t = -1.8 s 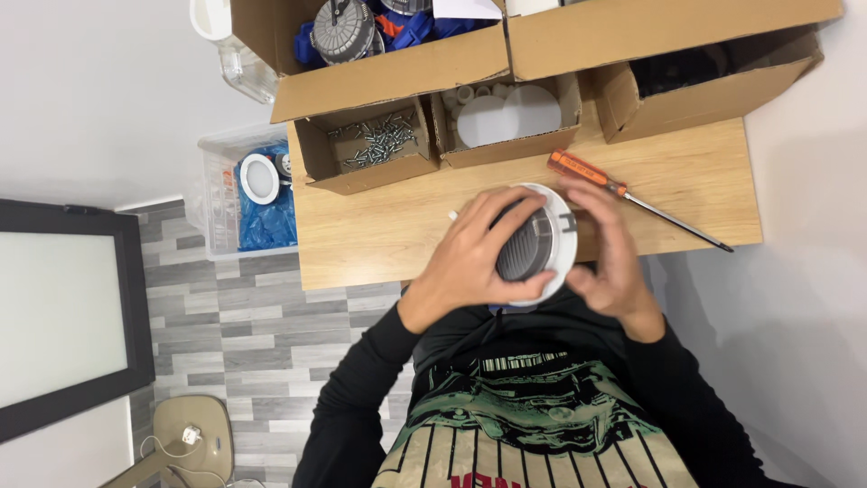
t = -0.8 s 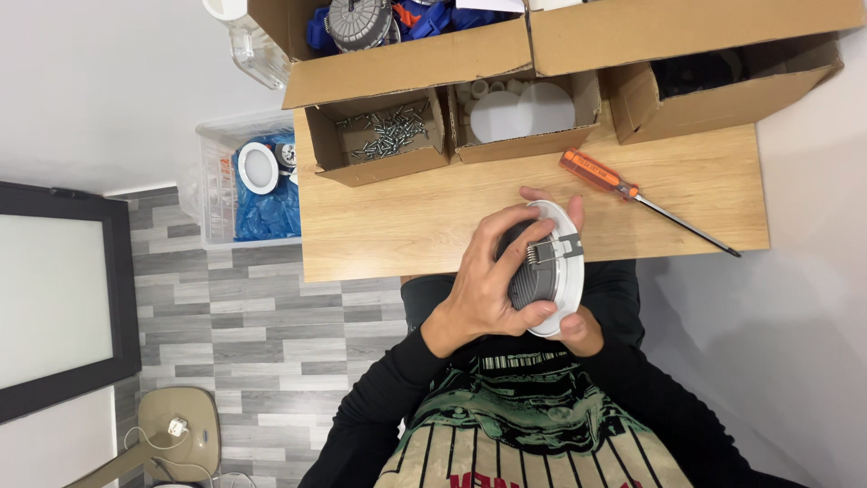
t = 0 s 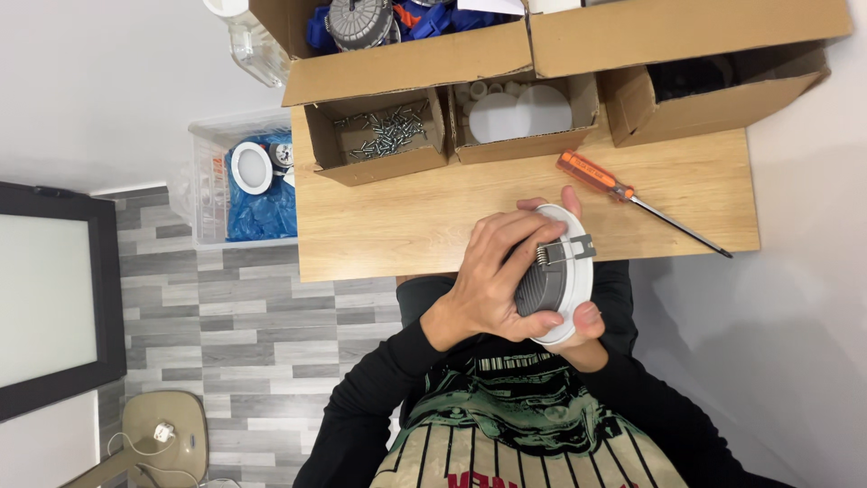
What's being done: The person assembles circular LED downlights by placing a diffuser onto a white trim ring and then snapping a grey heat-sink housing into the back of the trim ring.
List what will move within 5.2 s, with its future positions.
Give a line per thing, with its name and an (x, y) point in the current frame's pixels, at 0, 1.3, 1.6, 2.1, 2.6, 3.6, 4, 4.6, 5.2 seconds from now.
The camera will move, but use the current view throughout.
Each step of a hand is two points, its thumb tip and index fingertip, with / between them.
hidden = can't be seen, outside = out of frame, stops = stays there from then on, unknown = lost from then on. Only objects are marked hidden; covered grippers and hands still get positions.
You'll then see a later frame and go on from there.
white downlight with grey housing and metal clips: (553, 275) (236, 226) (207, 189) (250, 209) (252, 218) stops
white trim ring: hidden hidden hidden hidden hidden outside outside (434, 260) (499, 226)
left hand: (564, 327)/(559, 227) (187, 250)/(202, 216) (185, 215)/(199, 199) (256, 211)/(255, 208) (246, 217)/(265, 218) outside outside (400, 226)/(402, 204) (471, 221)/(476, 201)
right hand: (579, 302)/(565, 192) (474, 279)/(477, 224) (463, 271)/(474, 224) (462, 273)/(475, 229) (456, 276)/(471, 231) (460, 271)/(472, 223) (461, 273)/(475, 226) (552, 192)/(541, 168) (460, 126)/(507, 137)

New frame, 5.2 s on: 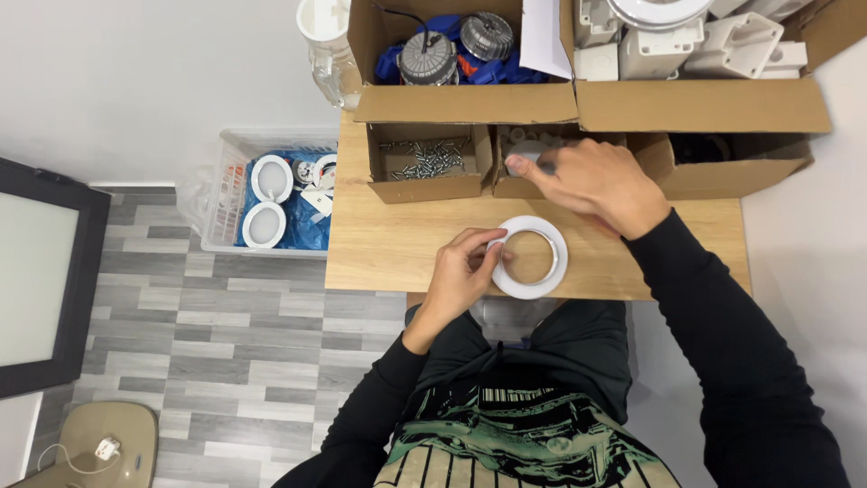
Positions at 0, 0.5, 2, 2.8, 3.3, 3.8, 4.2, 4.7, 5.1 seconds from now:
frosted white diffuser disc: (571, 157) (567, 153) (535, 251) stops
left hand: (502, 248)/(508, 231) (539, 294)/(504, 231) (536, 278)/(527, 230) (535, 283)/(527, 242) (539, 281)/(544, 274) (542, 279)/(547, 264) (542, 284)/(548, 267) (480, 63)/(446, 19) (452, 64)/(417, 32)
right hand: (512, 161)/(542, 178) (554, 149)/(588, 155) (586, 234)/(576, 230) (593, 233)/(574, 234) (590, 236)/(570, 236) (570, 245)/(563, 240) (563, 253)/(561, 245) stops

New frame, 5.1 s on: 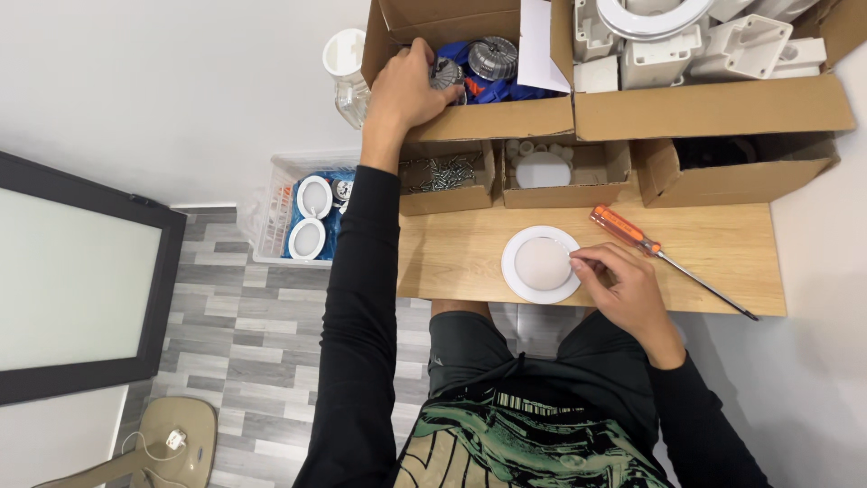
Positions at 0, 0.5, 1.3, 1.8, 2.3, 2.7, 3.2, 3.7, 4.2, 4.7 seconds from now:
grey heat-sink housing with orange clips: (444, 79) (474, 84) (544, 255) (542, 251) (540, 253) (540, 254) (539, 255) (539, 257) (546, 261) (549, 258)
left hand: (461, 87)/(429, 61) (503, 110)/(469, 51) (563, 291)/(547, 226) (540, 283)/(542, 233) (536, 287)/(538, 239) (536, 288)/(539, 241) (535, 289)/(539, 242) (537, 289)/(538, 238) (566, 287)/(567, 233) (567, 288)/(568, 240)
right hand: (575, 263)/(573, 259) (586, 259)/(579, 253) (575, 255)/(582, 233) (563, 253)/(560, 235) (562, 257)/(560, 239) (561, 259)/(561, 244) (560, 260)/(561, 247) (562, 263)/(562, 249) (563, 265)/(565, 253) (566, 260)/(577, 246)

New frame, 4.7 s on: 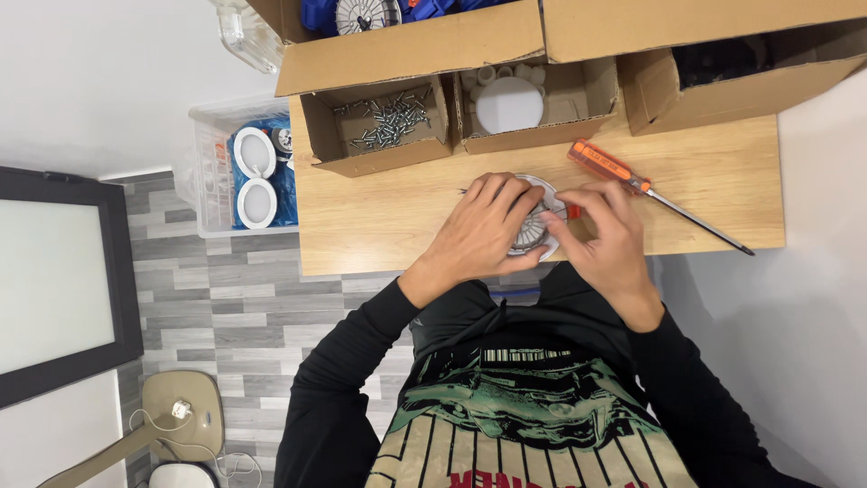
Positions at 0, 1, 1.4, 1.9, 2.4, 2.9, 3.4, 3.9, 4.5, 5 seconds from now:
white trim ring: (526, 217) (524, 225) (535, 241) (570, 285) (566, 277) (498, 288) (279, 240) (214, 196) (258, 204) (257, 202)
frosted white diffuser disc: hidden hidden hidden hidden hidden hidden (281, 240) (215, 195) (258, 204) (257, 204)
grey heat-sink housing with orange clips: (524, 224) (524, 225) (525, 236) (548, 280) (548, 273) (491, 282) hidden hidden hidden hidden
left hand: (548, 247)/(546, 190) (553, 247)/(537, 196) (556, 263)/(543, 204) (568, 309)/(565, 233) (573, 304)/(566, 222) (513, 348)/(495, 241) (227, 255)/(250, 220) (226, 211)/(240, 198) (262, 208)/(268, 198) (215, 141)/(229, 131)
right hand: (545, 213)/(557, 196) (590, 221)/(578, 206) (612, 250)/(603, 197) (603, 315)/(585, 204) (610, 277)/(566, 188) (572, 298)/(519, 205) (502, 262)/(500, 217) (484, 259)/(492, 226) (486, 293)/(494, 235) (480, 295)/(488, 232)

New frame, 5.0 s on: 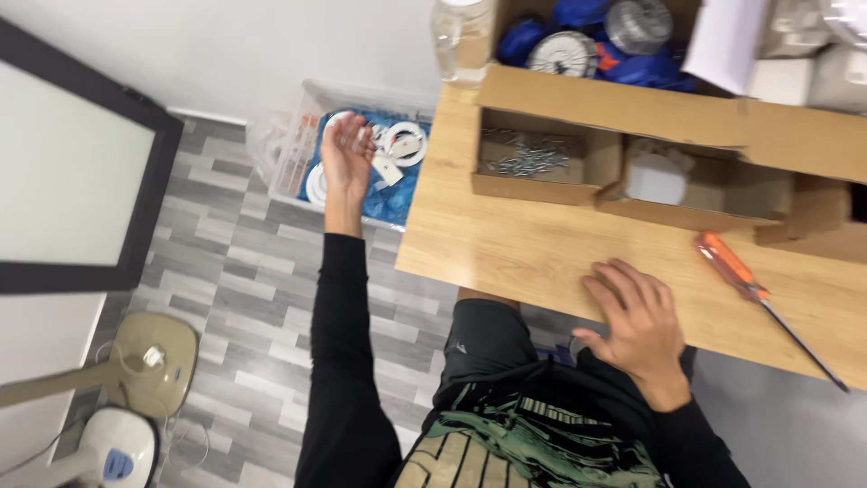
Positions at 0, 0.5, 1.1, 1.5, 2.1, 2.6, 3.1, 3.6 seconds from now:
white trim ring: hidden outside outside outside (605, 294) (620, 273) (633, 277) (639, 276)
frosted white diffuser disc: (656, 178) (656, 178) (656, 178) (656, 178) hidden hidden (677, 169) (686, 241)
left hand: (338, 120)/(351, 115) outside outside outside (571, 294)/(578, 271) (585, 270)/(585, 244) (590, 265)/(587, 246) (611, 284)/(598, 246)
right hand: (568, 336)/(585, 280) (568, 325)/(586, 281) (574, 334)/(591, 288) (595, 318)/(591, 289) (622, 183)/(614, 206) (631, 173)/(645, 192) (707, 172)/(699, 169) (713, 245)/(728, 227)

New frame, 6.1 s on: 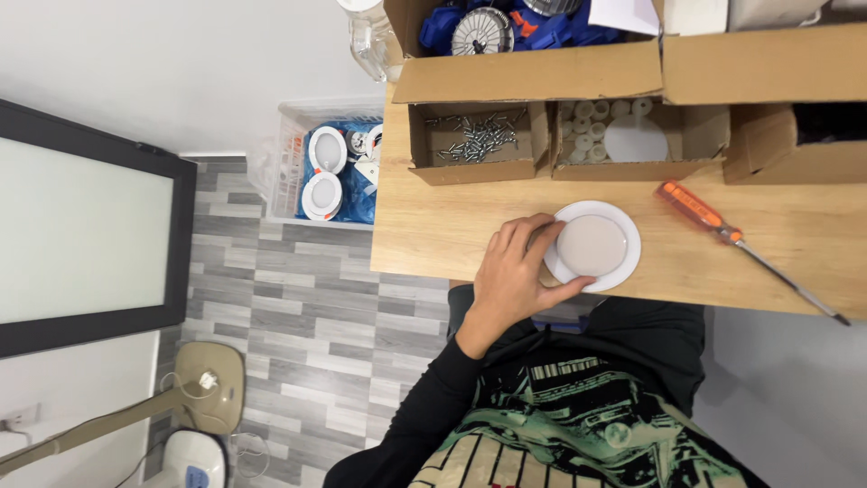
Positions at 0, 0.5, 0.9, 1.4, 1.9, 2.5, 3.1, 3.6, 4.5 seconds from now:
grey heat-sink housing with orange clips: (484, 34) (484, 34) (484, 34) (484, 34) (484, 34) (484, 34) (480, 27) (483, 27) (544, 178)
left hand: (589, 278)/(562, 225) (590, 278)/(563, 226) (589, 277)/(562, 226) (588, 276)/(561, 229) (585, 287)/(564, 218) outside (485, 33)/(463, 8) (485, 38)/outside (509, 194)/(520, 145)

